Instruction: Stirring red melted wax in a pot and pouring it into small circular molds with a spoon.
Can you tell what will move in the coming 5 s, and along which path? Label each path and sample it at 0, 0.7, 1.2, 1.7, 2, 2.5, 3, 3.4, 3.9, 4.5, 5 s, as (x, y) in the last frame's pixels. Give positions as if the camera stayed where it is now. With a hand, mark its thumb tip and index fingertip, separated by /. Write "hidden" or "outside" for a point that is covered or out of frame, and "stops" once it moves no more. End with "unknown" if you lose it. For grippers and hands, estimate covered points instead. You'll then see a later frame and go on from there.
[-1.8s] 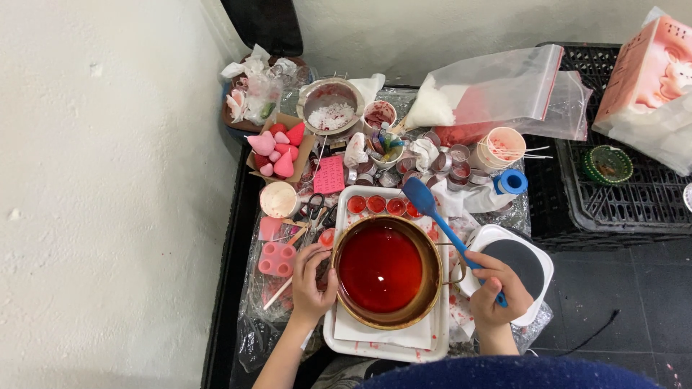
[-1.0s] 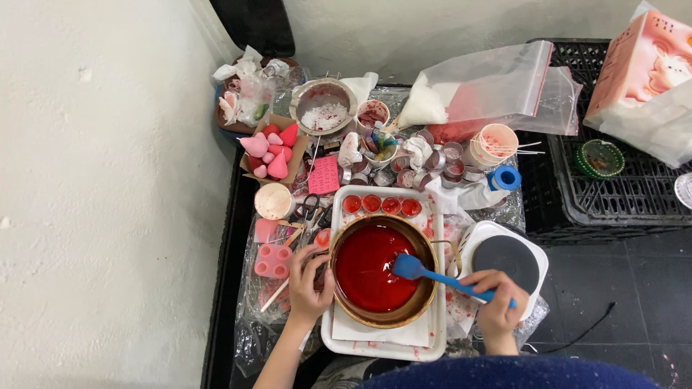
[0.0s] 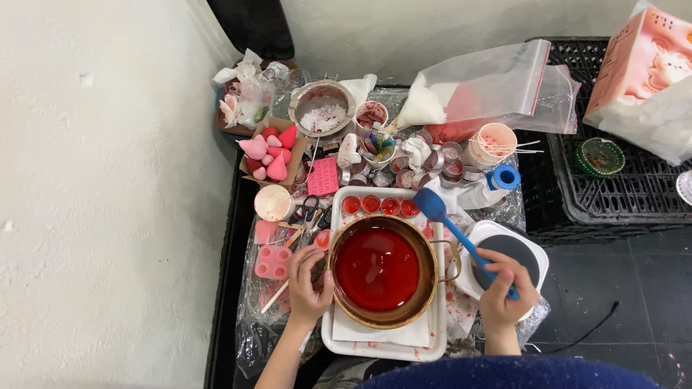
blue silicone spatula: (463, 240) (427, 272) (434, 278) (417, 283) (414, 283) (438, 272) (408, 289) (421, 296) (441, 277) (440, 282) (452, 276)
right hand: (508, 266)/(492, 267) (475, 285)/(452, 287) (472, 280)/(451, 289) (447, 281)/(435, 295) (438, 279)/(429, 292) (449, 272)/(460, 281) (436, 278)/(426, 296) (458, 276)/(439, 297) (461, 272)/(459, 283) (456, 270)/(460, 284) (499, 252)/(471, 275)

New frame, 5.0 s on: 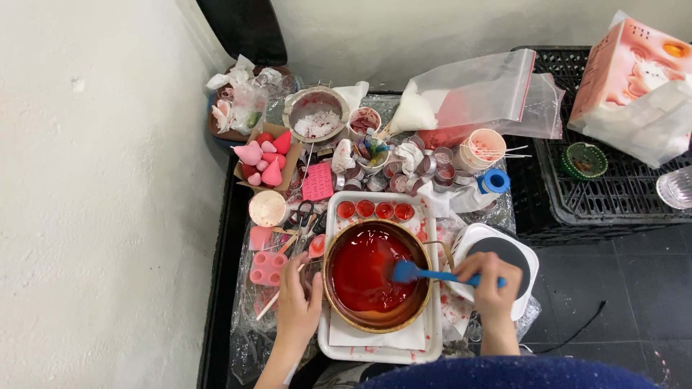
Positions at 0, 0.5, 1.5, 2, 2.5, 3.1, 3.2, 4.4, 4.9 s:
blue silicone spatula: (446, 277) (432, 260) (417, 233) (401, 231) (439, 267) (419, 287) (429, 296) (434, 286) (434, 284)
long white plastic spoon with red-stained bowl: (280, 293) (280, 293) (280, 293) (280, 293) (280, 293) (287, 291) (278, 297) (320, 256) (322, 241)
left hand: (318, 275)/(303, 254) (310, 271)/(312, 258) (307, 273)/(308, 257) (309, 274)/(306, 256) (284, 297)/(274, 283) (272, 305)/(267, 292) (268, 299)/(261, 287) (304, 238)/(313, 234) (303, 231)/(309, 228)
right hand: (491, 253)/(464, 276) (448, 264)/(451, 258) (444, 236)/(437, 236) (413, 245)/(415, 240) (480, 267)/(469, 277) (430, 291)/(433, 296) (448, 285)/(439, 292) (453, 284)/(452, 295) (459, 280)/(451, 283)

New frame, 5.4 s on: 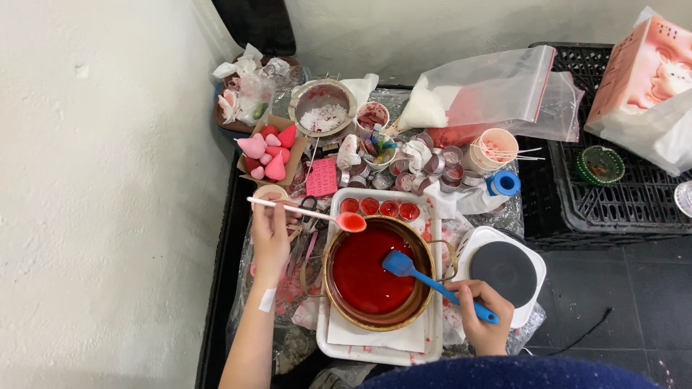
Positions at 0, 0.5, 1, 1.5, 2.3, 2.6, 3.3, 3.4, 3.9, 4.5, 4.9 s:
long white plastic spoon with red-stained bowl: (306, 212) (302, 191) (314, 198) (312, 218) (333, 231) (333, 229) (322, 182) (324, 181) (327, 177) (339, 183) (321, 191)
left hand: (281, 204)/(283, 196) (281, 190)/(277, 180) (299, 200)/(297, 191) (279, 212)/(281, 204) (313, 221)/(315, 219) (310, 218)/(314, 215) (295, 175)/(298, 171) (298, 174)/(301, 171) (305, 173)/(307, 169) (322, 182)/(324, 178) (294, 190)/(297, 183)
right hand: (463, 284)/(457, 292) (463, 286)/(457, 293) (463, 288)/(457, 296) (460, 288)/(458, 298) (458, 290)/(457, 301) stops

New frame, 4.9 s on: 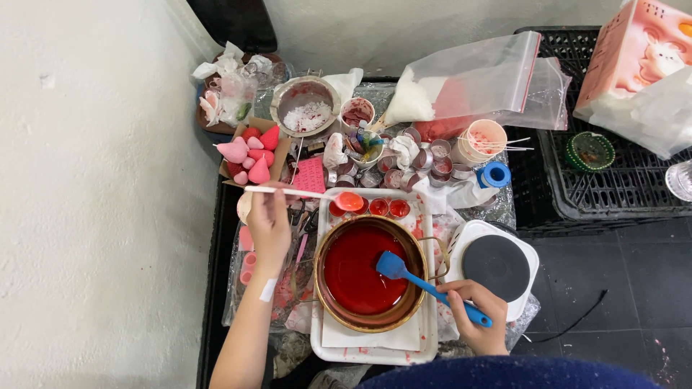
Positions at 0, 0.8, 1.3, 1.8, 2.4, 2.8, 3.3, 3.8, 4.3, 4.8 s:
long white plastic spoon with red-stained bowl: (304, 193) (324, 231) (322, 204) (331, 183) (342, 188) (321, 199) (320, 229) (325, 229) (333, 192) (356, 179)
left hand: (280, 192)/(283, 185) (301, 218)/(304, 214) (298, 193)/(303, 192) (311, 176)/(313, 173) (323, 187)/(326, 180) (297, 197)/(299, 192) (299, 222)/(303, 220) (304, 221)/(307, 218) (307, 183)/(312, 180) (338, 170)/(340, 166)

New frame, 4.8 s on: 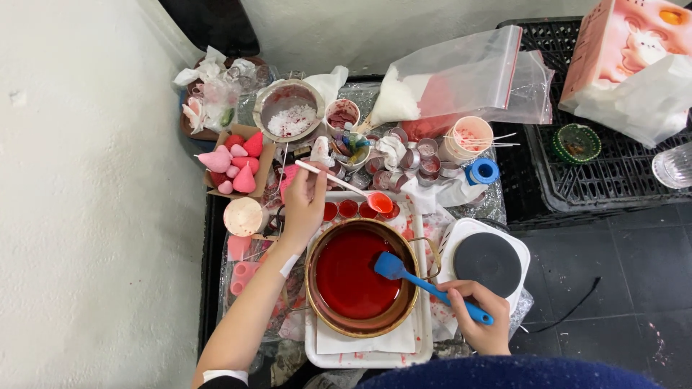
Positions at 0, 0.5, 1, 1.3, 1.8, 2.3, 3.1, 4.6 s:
long white plastic spoon with red-stained bowl: (344, 184) (357, 186) (349, 189) (318, 204) (320, 231) (318, 227) (343, 182) (339, 184)
left hand: (324, 176)/(326, 172) (340, 183)/(342, 177) (329, 185)/(333, 180) (290, 197)/(294, 193) (300, 220)/(303, 216) (292, 215)/(299, 211) (319, 171)/(323, 168) (316, 179)/(320, 174)

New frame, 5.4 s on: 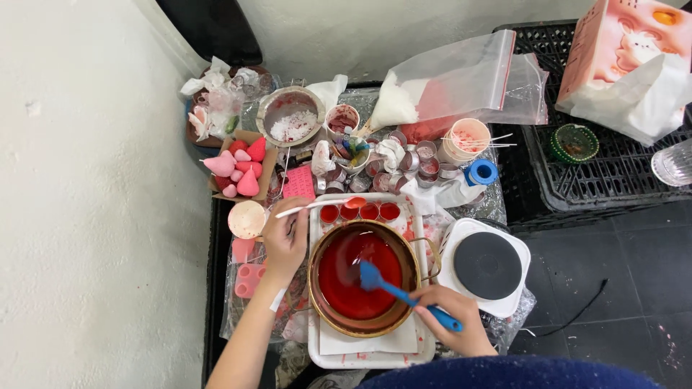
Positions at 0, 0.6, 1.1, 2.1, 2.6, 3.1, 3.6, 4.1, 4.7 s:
blue silicone spatula: (410, 298) (413, 282) (402, 301) (438, 289) (441, 287) (436, 286) (427, 286) stops
long white plastic spoon with red-stained bowl: (321, 204) (287, 227) (281, 259) (306, 257) (309, 248) (273, 208) (277, 202) (273, 207) (318, 247)
left hand: (306, 209)/(307, 203) (255, 234)/(258, 225) (254, 261)/(257, 253) (284, 248)/(288, 243) (282, 236)/(288, 234) (243, 210)/(249, 205) (255, 205)/(257, 199) (246, 209)/(251, 203) (296, 235)/(300, 230)
right hand: (416, 309)/(419, 305) (425, 288)/(423, 294) (414, 297)/(410, 302) (479, 285)/(459, 294) (480, 280)/(462, 291) (472, 280)/(456, 291) (458, 281)/(446, 290) (453, 284)/(446, 294) (451, 285)/(445, 295)

